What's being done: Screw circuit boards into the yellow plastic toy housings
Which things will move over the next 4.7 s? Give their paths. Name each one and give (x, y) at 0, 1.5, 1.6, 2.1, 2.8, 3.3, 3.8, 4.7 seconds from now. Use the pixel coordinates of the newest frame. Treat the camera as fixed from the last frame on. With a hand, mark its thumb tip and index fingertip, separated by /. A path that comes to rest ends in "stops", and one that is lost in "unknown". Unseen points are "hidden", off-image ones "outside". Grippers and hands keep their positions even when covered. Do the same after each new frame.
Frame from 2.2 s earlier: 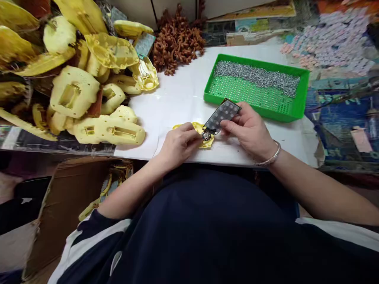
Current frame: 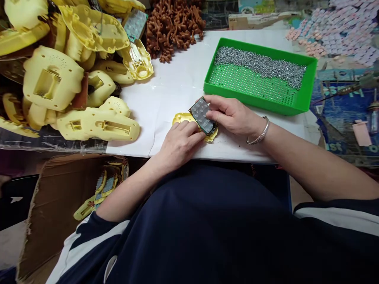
yellow plastic toy housing: (194, 125) (193, 123) (193, 123) (193, 123) (193, 122) (193, 123) (195, 126) (197, 134)
circuit board with button pads: (203, 116) hidden (204, 112) (203, 113) (204, 112) (200, 114) (194, 124) (202, 130)
left hand: (205, 138)/(204, 135) (205, 137)/(203, 134) (205, 136)/(203, 133) (206, 137)/(203, 134) (206, 137)/(203, 134) (204, 139)/(204, 136) (191, 137)/(186, 105) (197, 143)/(181, 105)

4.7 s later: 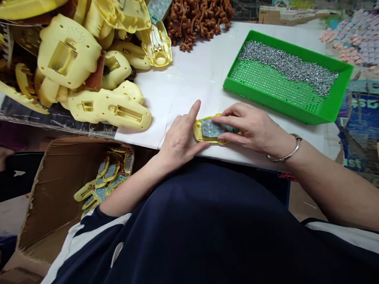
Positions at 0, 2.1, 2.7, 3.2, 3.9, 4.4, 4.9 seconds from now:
yellow plastic toy housing: (214, 131) (234, 133) (256, 135) stops
circuit board with button pads: (216, 129) (260, 134) stops
left hand: (211, 141)/(202, 99) (230, 138)/(231, 139) (250, 140)/(249, 144) (251, 140)/(245, 144) (252, 141)/(248, 144) stops

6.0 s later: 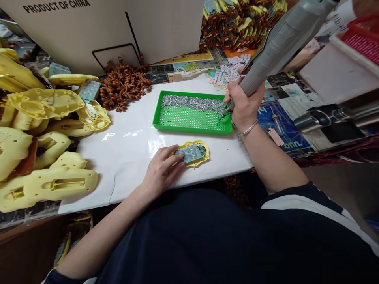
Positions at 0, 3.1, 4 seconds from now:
yellow plastic toy housing: (191, 154) (181, 161) (165, 164)
gray electric screwdriver: (275, 51) (166, 147) (247, 78)
left hand: (182, 161)/(184, 156) (178, 165)/(180, 155) (121, 86)/(117, 74)
right hand: (227, 84)/(234, 74) (148, 169)/(161, 143) (224, 83)/(236, 79)

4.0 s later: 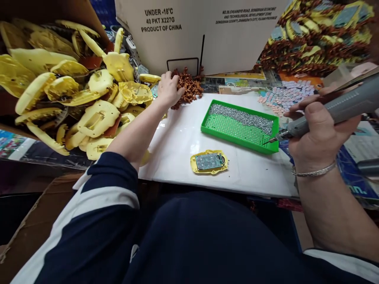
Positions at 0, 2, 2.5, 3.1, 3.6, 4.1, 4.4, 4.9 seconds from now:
gray electric screwdriver: (338, 109) (331, 137) stops
brown plastic antler piece: hidden (166, 116) (218, 142) (235, 155) (228, 156) (228, 157) (230, 161) (230, 161)
clump of brown plastic antlers: (182, 92) (174, 119) (170, 118) stops
left hand: (183, 90)/(182, 80) (169, 111)/(167, 112) (215, 144)/(206, 142) (222, 170)/(222, 148) (217, 171)/(219, 162) (214, 168)/(219, 162) stops
right hand: (304, 108)/(313, 106) (264, 140)/(276, 140) (221, 150)/(222, 139) (234, 164)/(237, 158) (228, 163)/(230, 163) (230, 159)/(232, 161) (225, 151)/(223, 152) (222, 152)/(223, 153)

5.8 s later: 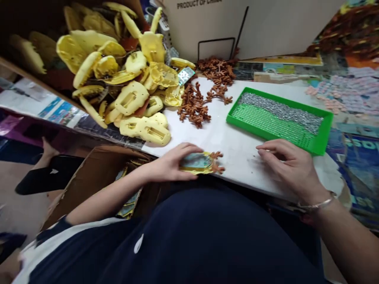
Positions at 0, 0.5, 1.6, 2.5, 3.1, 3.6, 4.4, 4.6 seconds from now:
yellow plastic toy housing: (195, 163) (113, 192) hidden hidden hidden hidden hidden hidden
circuit board with button pads: (195, 161) (113, 191) hidden hidden hidden hidden hidden hidden
yellow plastic toy housing: (153, 132) (153, 132) (133, 111) (205, 75) (208, 89) (231, 163) (235, 158) (235, 155)
circuit board with button pads: hidden hidden hidden (197, 124) (216, 130) (245, 139) stops
small round black speaker: hidden hidden (150, 125) (192, 136) hidden hidden (272, 154) (272, 148)
left hand: (197, 176)/(205, 154) (121, 188)/(119, 183) (137, 114)/(129, 102) (206, 69)/(196, 69) (214, 86)/(205, 89) (227, 167)/(227, 169) (213, 155)/(216, 161) (234, 172)/(221, 169)
right hand: (258, 150)/(255, 153) (198, 142)/(198, 146) (179, 130)/(178, 131) (199, 134)/(198, 120) (221, 129)/(220, 130) (264, 161)/(251, 162) (271, 154)/(269, 157) (271, 148)/(266, 149)

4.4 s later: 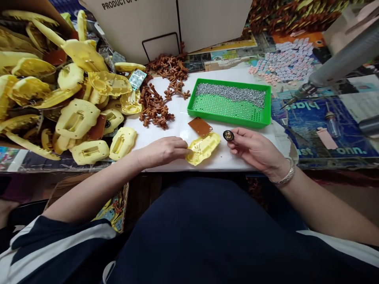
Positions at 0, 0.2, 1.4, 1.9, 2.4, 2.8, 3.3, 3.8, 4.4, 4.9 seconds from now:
yellow plastic toy housing: (203, 148) (202, 146) (192, 149) (195, 150) stops
circuit board with button pads: (200, 127) (200, 127) (200, 127) (200, 127) (181, 133) (218, 138) (224, 147) (219, 152) (222, 159) (222, 159)
small round black speaker: (229, 136) (225, 130) (205, 154) (207, 152) stops
left hand: (183, 151)/(189, 156) (204, 161)/(194, 162) (196, 161)/(199, 161) (201, 161)/(204, 154) (199, 160)/(206, 153) (201, 160)/(204, 153) (204, 154)/(204, 148) (205, 153)/(201, 156) (202, 154)/(198, 160) (201, 157)/(198, 162)
right hand: (226, 136)/(229, 138) (223, 132)/(224, 132) (210, 150)/(209, 156) (202, 134)/(197, 136) (185, 127)/(186, 133) (219, 134)/(215, 126) (224, 143)/(216, 142) (226, 150)/(216, 155) (225, 164)/(221, 162) (226, 160)/(218, 163)

